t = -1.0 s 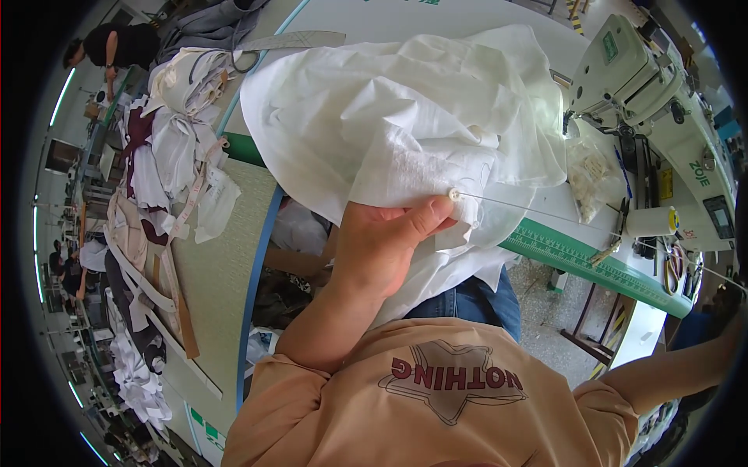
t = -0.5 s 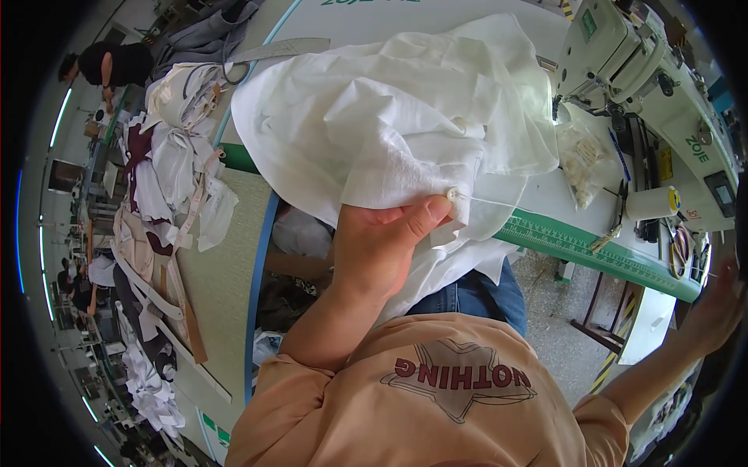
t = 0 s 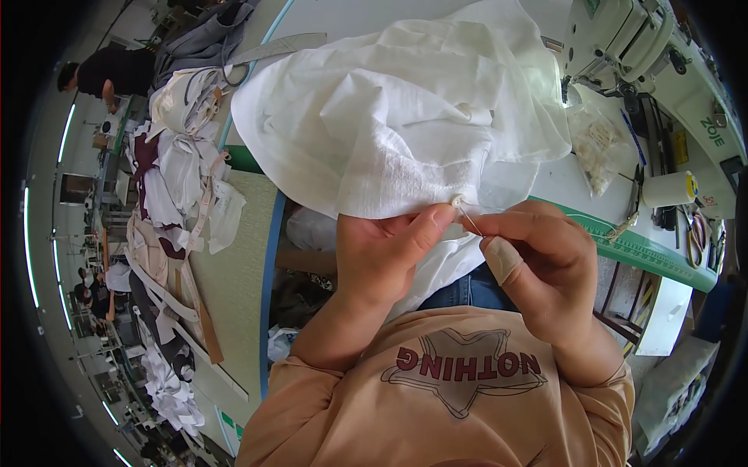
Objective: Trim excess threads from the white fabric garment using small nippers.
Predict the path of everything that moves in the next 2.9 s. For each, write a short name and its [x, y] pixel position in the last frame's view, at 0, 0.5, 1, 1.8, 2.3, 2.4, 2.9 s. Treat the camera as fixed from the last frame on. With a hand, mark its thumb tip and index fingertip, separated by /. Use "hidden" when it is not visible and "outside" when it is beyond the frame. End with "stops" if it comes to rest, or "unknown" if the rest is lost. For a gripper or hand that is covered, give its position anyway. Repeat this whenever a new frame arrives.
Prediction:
sewing needle with white thread: [473, 225] [465, 213] [468, 220] [472, 241] [478, 247] stops
left hand: [443, 216]/[425, 158] [448, 220]/[431, 169] [453, 220]/[432, 175] [455, 213]/[440, 158] [456, 220]/[453, 158] stops
right hand: [497, 247]/[482, 228] [492, 242]/[475, 226] [478, 240]/[475, 228] [479, 254]/[482, 233] [483, 262]/[486, 235] stops

